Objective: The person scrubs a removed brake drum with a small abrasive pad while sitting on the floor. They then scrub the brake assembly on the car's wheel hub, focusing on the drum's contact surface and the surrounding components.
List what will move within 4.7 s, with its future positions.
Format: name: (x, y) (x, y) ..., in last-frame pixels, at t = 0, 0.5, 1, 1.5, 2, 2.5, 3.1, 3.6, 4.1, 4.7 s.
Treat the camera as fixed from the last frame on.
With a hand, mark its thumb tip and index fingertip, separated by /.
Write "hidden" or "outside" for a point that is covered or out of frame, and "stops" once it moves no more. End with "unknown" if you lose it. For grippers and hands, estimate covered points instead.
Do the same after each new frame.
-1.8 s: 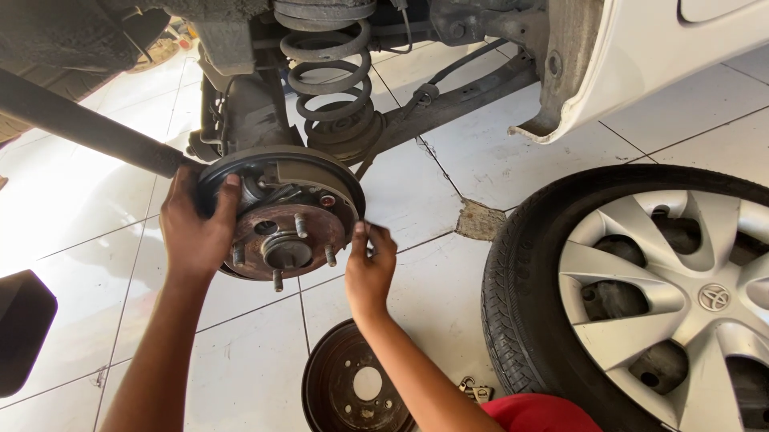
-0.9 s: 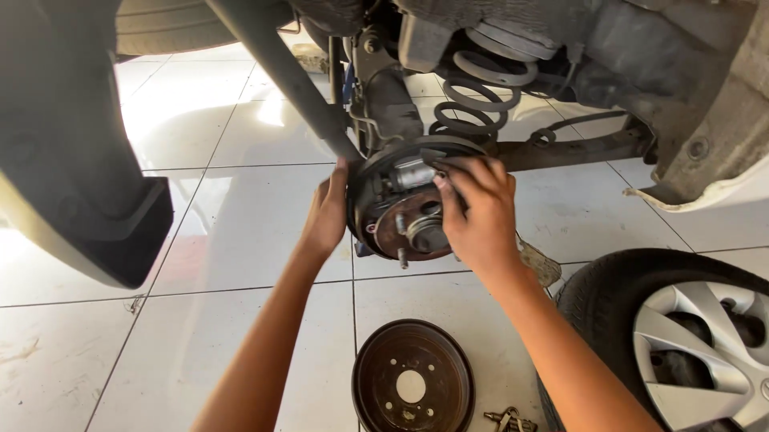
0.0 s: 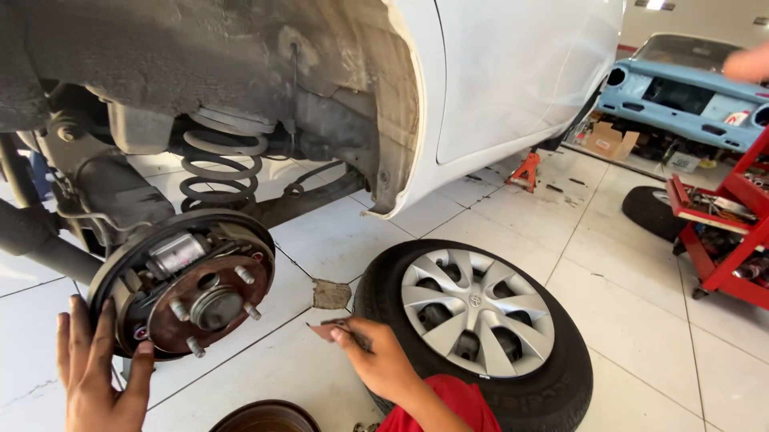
small reddish-brown abrasive pad: (330, 330) (336, 362) (331, 369) (329, 371) (327, 374) (327, 376) (324, 378) (322, 379) stops
right hand: (334, 335)/(328, 337) (344, 364)/(338, 365) (338, 371)/(332, 373) (335, 373)/(330, 377) (334, 376)/(328, 377) (333, 377)/(328, 381) (331, 379)/(324, 382) (330, 381)/(324, 384) stops

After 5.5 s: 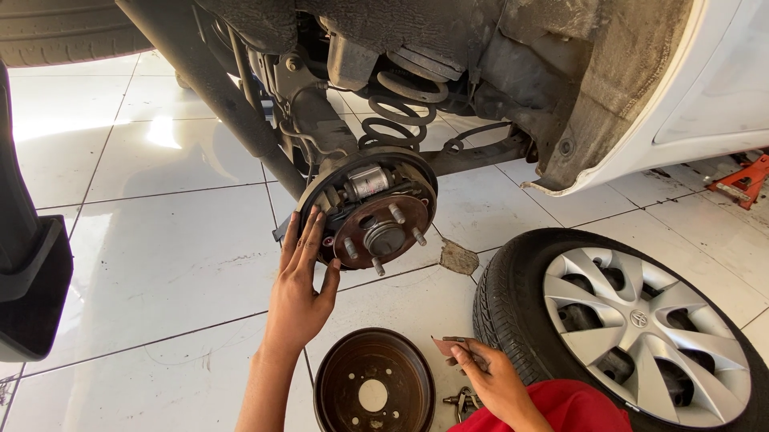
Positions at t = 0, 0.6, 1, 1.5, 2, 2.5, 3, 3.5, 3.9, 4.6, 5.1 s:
small reddish-brown abrasive pad: (448, 346) (427, 342) hidden hidden hidden hidden hidden hidden hidden hidden hidden
left hand: (337, 261)/(321, 213) (333, 259)/(320, 217) (306, 257)/(302, 237) (278, 245)/(291, 228) (275, 245)/(291, 229) (272, 246)/(290, 229) (272, 248)/(290, 229) (271, 249)/(297, 231) (265, 247)/(297, 230) (260, 247)/(291, 225) (261, 245)/(291, 227)
right hand: (456, 351)/(448, 352) (437, 349)/(428, 337) (331, 235)/(315, 210) (324, 241)/(313, 219) (321, 228)/(308, 209) (318, 263)/(315, 249) (320, 242)/(307, 225) (316, 251)/(308, 230) (330, 276)/(328, 261) (317, 219)/(309, 205) (319, 253)/(317, 244)

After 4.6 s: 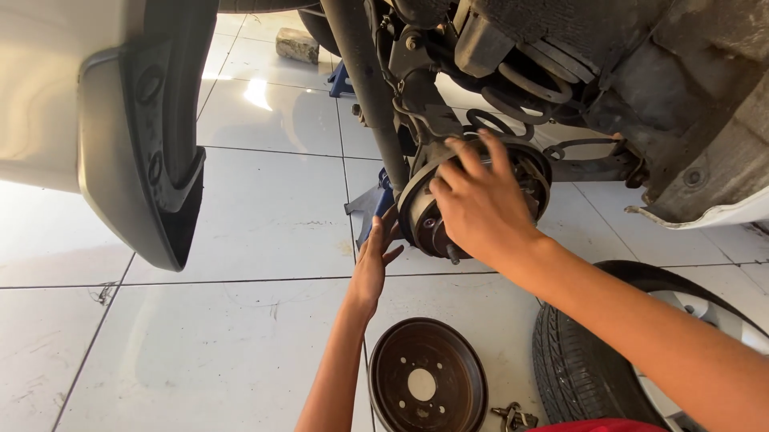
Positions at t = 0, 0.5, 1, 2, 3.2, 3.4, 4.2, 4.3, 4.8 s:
left hand: (375, 218)/(395, 205) (373, 217)/(392, 207) (385, 220)/(392, 200) (338, 232)/(348, 217) (325, 231)/(343, 215) (328, 229)/(347, 214) (351, 221)/(370, 213) stops
right hand: (438, 203)/(431, 189) (424, 236)/(422, 227) (445, 206)/(440, 196) (439, 261)/(439, 252) (451, 275)/(451, 264) (421, 280)/(416, 271) (442, 219)/(436, 197) (447, 218)/(436, 197) (446, 226)/(435, 202)

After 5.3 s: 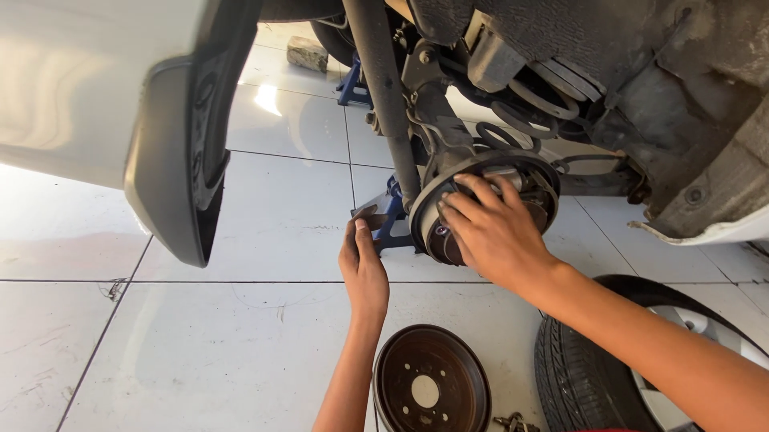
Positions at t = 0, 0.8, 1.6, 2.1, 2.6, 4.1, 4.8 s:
left hand: (359, 223)/(375, 215) (358, 222)/(376, 217) (377, 228)/(391, 227) (355, 236)/(379, 230) (345, 231)/(370, 225) (352, 233)/(378, 230) (449, 252)/(430, 230)
right hand: (459, 225)/(449, 202) (440, 245)/(435, 233) (435, 277)/(432, 263) (435, 266)/(434, 255) (445, 280)/(443, 264) (455, 213)/(444, 196) (525, 414)/(506, 385)

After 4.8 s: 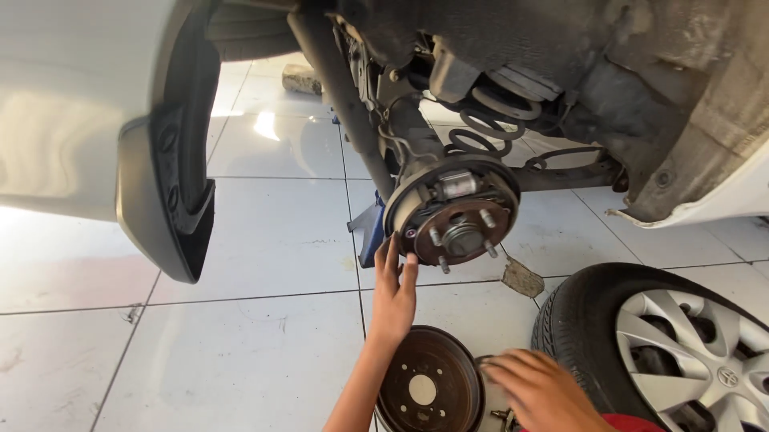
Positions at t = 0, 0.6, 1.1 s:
small reddish-brown abrasive pad: (484, 361) (540, 392) (542, 386)
left hand: (405, 253)/(394, 235) (463, 231)/(434, 211) (406, 253)/(402, 242)
right hand: (503, 400)/(485, 374) (554, 391)/(544, 381) (555, 393)/(547, 384)

